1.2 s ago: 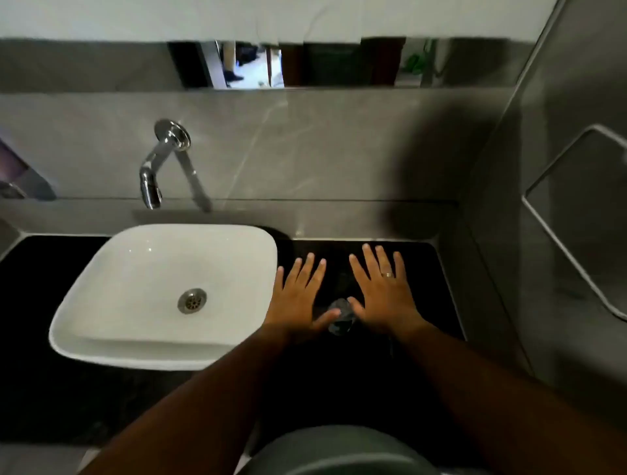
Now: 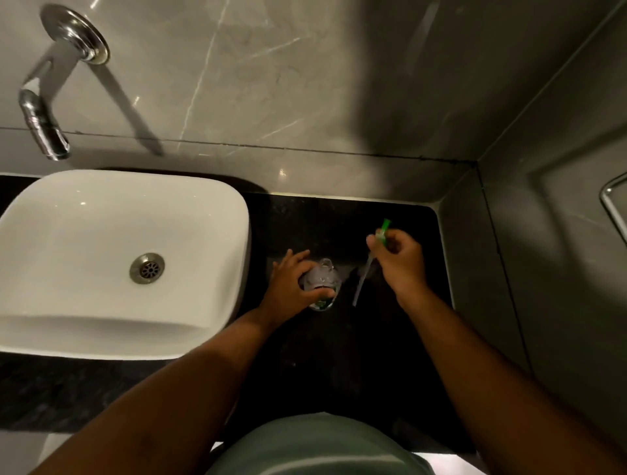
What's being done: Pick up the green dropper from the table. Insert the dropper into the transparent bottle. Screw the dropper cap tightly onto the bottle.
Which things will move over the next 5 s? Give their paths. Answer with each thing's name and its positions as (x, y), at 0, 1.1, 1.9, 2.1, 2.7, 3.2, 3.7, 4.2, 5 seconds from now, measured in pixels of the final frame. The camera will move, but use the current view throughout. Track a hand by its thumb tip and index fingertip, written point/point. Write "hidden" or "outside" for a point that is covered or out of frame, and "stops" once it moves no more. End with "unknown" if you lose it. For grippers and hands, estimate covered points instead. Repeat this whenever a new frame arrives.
green pump dropper cap with clear tube: (379, 240) (345, 209) (326, 262) (334, 263) (357, 270) (361, 274) (352, 270) (348, 266) (349, 263)
small transparent bottle: (321, 284) (322, 288) (321, 290) (327, 293) (350, 302) (350, 305) (347, 303) stops
left hand: (333, 290)/(322, 267) (336, 297)/(322, 267) (334, 292)/(320, 266) (341, 291)/(328, 268) (363, 299)/(349, 277) (363, 305)/(355, 284) (359, 301)/(348, 277) (356, 299)/(344, 274) (357, 297)/(345, 265)
right hand: (369, 238)/(374, 236) (340, 213)/(345, 197) (324, 280)/(347, 243) (337, 279)/(354, 241) (351, 283)/(365, 248) (337, 282)/(352, 254) (343, 282)/(352, 271) (342, 274)/(357, 259) (343, 271)/(345, 247)

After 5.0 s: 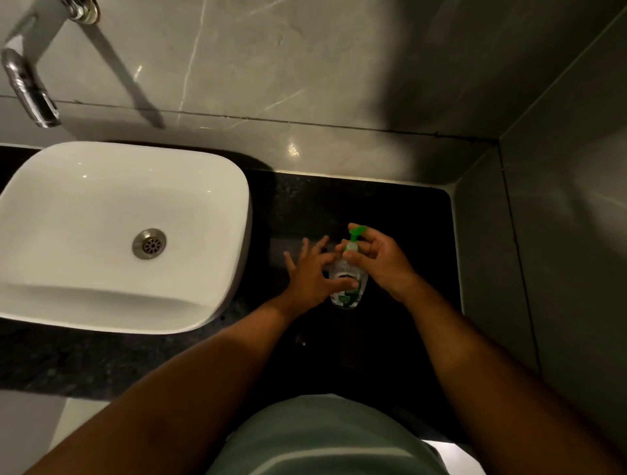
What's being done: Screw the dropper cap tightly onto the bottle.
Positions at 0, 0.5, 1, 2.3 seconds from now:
green pump dropper cap with clear tube: (352, 245) (348, 250) (357, 252) (349, 296)
small transparent bottle: (347, 282) (342, 284) (348, 284) (342, 294)
left hand: (359, 281)/(348, 248) (347, 281)/(338, 258) (357, 284)/(344, 261) (357, 306)/(340, 275)
right hand: (345, 254)/(348, 228) (334, 255)/(346, 237) (339, 258)/(374, 239) (344, 277)/(354, 288)

